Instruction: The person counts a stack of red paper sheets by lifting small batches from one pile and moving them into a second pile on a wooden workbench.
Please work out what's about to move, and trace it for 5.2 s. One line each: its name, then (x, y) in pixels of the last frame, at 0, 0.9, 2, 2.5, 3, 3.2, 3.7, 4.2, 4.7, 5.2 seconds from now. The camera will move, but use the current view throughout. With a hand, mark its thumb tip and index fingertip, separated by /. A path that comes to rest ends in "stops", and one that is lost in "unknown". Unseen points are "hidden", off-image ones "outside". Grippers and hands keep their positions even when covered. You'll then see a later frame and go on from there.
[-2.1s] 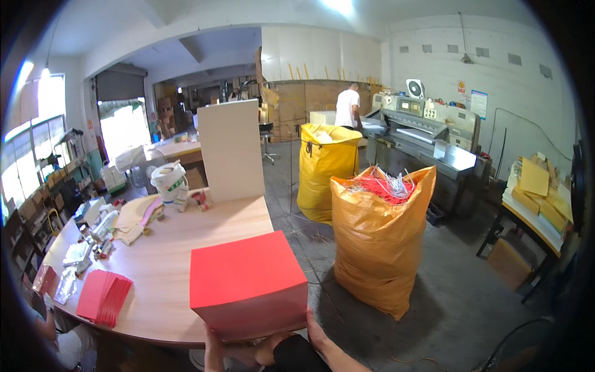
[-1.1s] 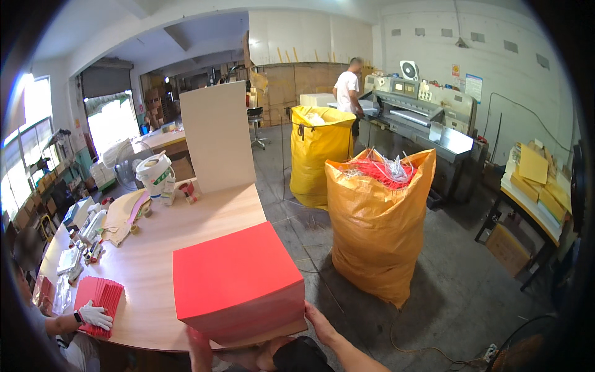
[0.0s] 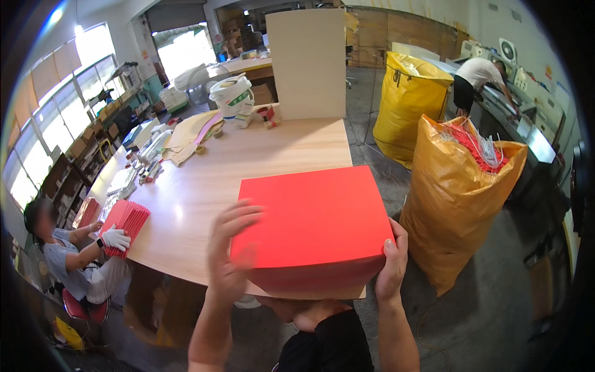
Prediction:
fanned batch of red paper sheets: hidden (300, 210) (310, 208) (310, 206) (304, 207) (306, 206) (314, 208) (311, 207) (300, 206) (299, 203)
left hand: (256, 244)/(257, 216) (331, 239)/(339, 229) (329, 260)/(333, 212) (323, 248)/(330, 193) (329, 262)/(329, 233) (328, 262)/(327, 234) (328, 263)/(350, 222) (331, 250)/(339, 222) (328, 236)/(344, 205) (335, 263)/(343, 231)
right hand: (390, 242)/(387, 219) (387, 218)/(404, 238) (402, 198)/(397, 233) (385, 207)/(387, 232) (388, 200)/(388, 231) (394, 202)/(394, 231) (338, 270)/(336, 248) (354, 261)/(357, 242) (374, 216)/(389, 233) (385, 201)/(391, 226)

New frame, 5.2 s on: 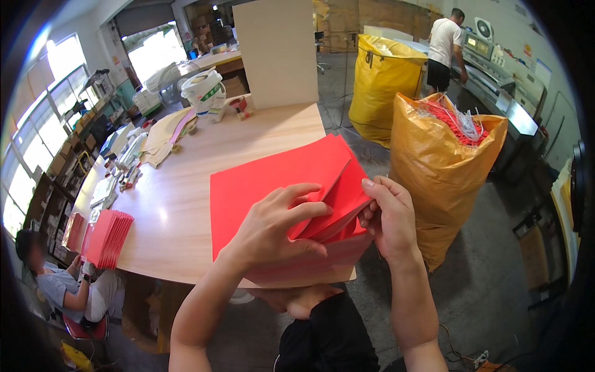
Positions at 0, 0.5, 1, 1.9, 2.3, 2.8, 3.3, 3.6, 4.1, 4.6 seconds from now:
fanned batch of red paper sheets: (279, 188) (277, 189) (280, 187) (293, 189) (296, 186) (287, 189) (279, 187) stops
left hand: (321, 245)/(326, 211) (318, 243)/(324, 208) (309, 224)/(326, 199) (317, 239)/(326, 209) (316, 232)/(326, 198) (315, 223)/(331, 199) (323, 234)/(330, 210) (324, 244)/(330, 209) (320, 238)/(329, 206) (324, 232)/(331, 209)
right hand: (365, 178)/(374, 203) (365, 180)/(372, 205) (361, 181)/(365, 207) (339, 243)/(341, 225) (326, 255)/(322, 225) (367, 215)/(383, 224) (360, 184)/(366, 209) (366, 183)/(369, 210) (372, 182)/(371, 211) (366, 181)/(373, 209)

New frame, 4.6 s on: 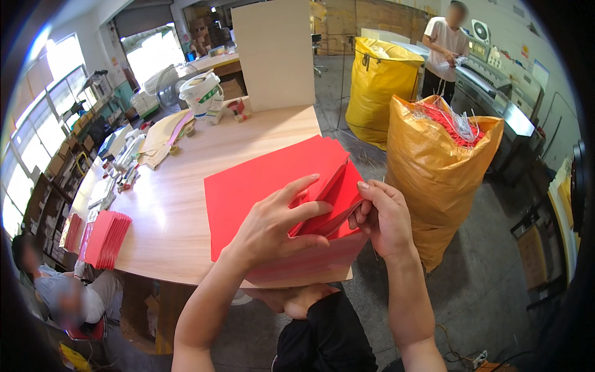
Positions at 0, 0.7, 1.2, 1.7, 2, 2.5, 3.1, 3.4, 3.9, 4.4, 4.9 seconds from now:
fanned batch of red paper sheets: (275, 188) (284, 190) (283, 189) (278, 188) (274, 188) (274, 188) (276, 188) (275, 188) (275, 189) (284, 191) (288, 189)
left hand: (320, 231)/(327, 208) (321, 242)/(342, 213) (323, 227)/(324, 191) (311, 214)/(334, 201) (317, 220)/(330, 204) (322, 239)/(327, 205) (316, 220)/(331, 198) (314, 217)/(331, 204) (322, 239)/(327, 207) (316, 241)/(340, 214) (232, 240)/(235, 211)
right hand: (361, 181)/(368, 208) (335, 250)/(328, 226) (365, 223)/(368, 222) (354, 192)/(367, 211) (361, 184)/(369, 211) (364, 186)/(370, 211) (368, 184)/(367, 214) (367, 186)/(368, 210) (367, 188)/(369, 210) (331, 252)/(326, 229) (328, 249)/(323, 227)

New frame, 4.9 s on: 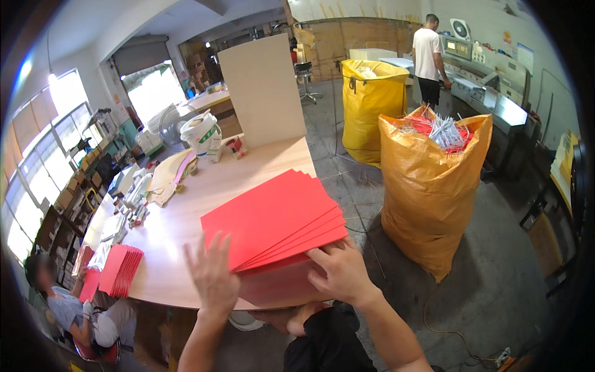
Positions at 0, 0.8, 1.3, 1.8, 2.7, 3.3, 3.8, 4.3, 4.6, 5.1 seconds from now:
fanned batch of red paper sheets: (274, 219) (278, 245) (171, 262) (200, 277) (192, 278) stops
left hand: (231, 265)/(230, 240) (240, 292)/(250, 279) (176, 306)/(180, 297) (202, 303)/(205, 297) (289, 238)/(292, 231) (289, 245)/(292, 232) (296, 264)/(293, 233) (288, 251)/(295, 229) (298, 264)/(295, 237) (297, 263)/(295, 234)
right hand: (312, 268)/(305, 249) (317, 270)/(317, 255) (325, 262)/(315, 240) (328, 262)/(319, 239) (354, 236)/(370, 247) (331, 211)/(343, 234) (333, 204)/(343, 230) (327, 204)/(338, 226) (328, 201)/(337, 223) (329, 239)/(337, 239)

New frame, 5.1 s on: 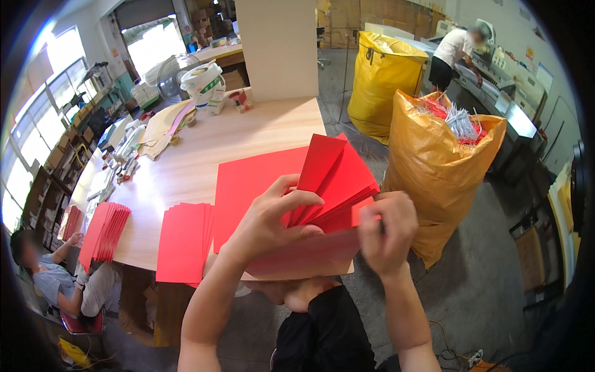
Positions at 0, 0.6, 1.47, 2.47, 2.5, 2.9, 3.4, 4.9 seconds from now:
left hand: (316, 235)/(320, 200) (317, 231)/(325, 198) (322, 226)/(324, 197) (322, 232)/(325, 200) (322, 232)/(325, 200) (313, 220)/(327, 194) (319, 234)/(323, 201) (313, 205)/(334, 189)
right hand: (360, 211)/(368, 212) (329, 247)/(323, 220) (374, 214)/(380, 217) (364, 172)/(371, 200) (364, 172)/(371, 200) (362, 174)/(368, 203) (364, 172)/(369, 199) (349, 190)/(367, 203)

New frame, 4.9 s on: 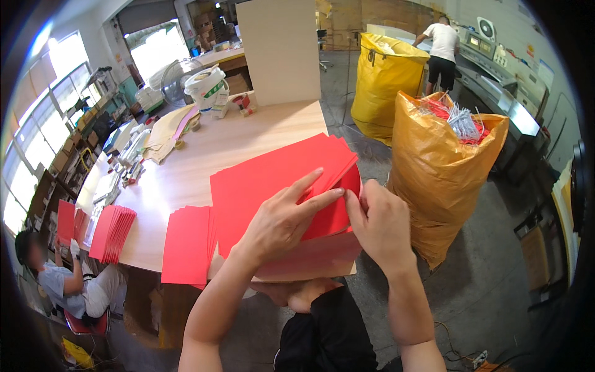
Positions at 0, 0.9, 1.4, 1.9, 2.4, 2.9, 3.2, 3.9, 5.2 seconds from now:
fanned batch of red paper sheets: (281, 186) (281, 185) (281, 185) (282, 186) (294, 188) (288, 186) (281, 185) stops
left hand: (314, 207)/(334, 191) (324, 233)/(328, 199) (316, 216)/(330, 198) (323, 230)/(329, 198) (322, 231)/(341, 191) (324, 221)/(323, 171) (315, 210)/(335, 188) (328, 235)/(332, 201) (328, 231)/(332, 202)
right hand: (349, 191)/(367, 204) (365, 177)/(366, 204) (361, 178)/(364, 203) (380, 188)/(383, 207) (339, 245)/(334, 222) (368, 218)/(385, 224) (352, 191)/(366, 208) (364, 180)/(371, 205) (380, 194)/(381, 202)

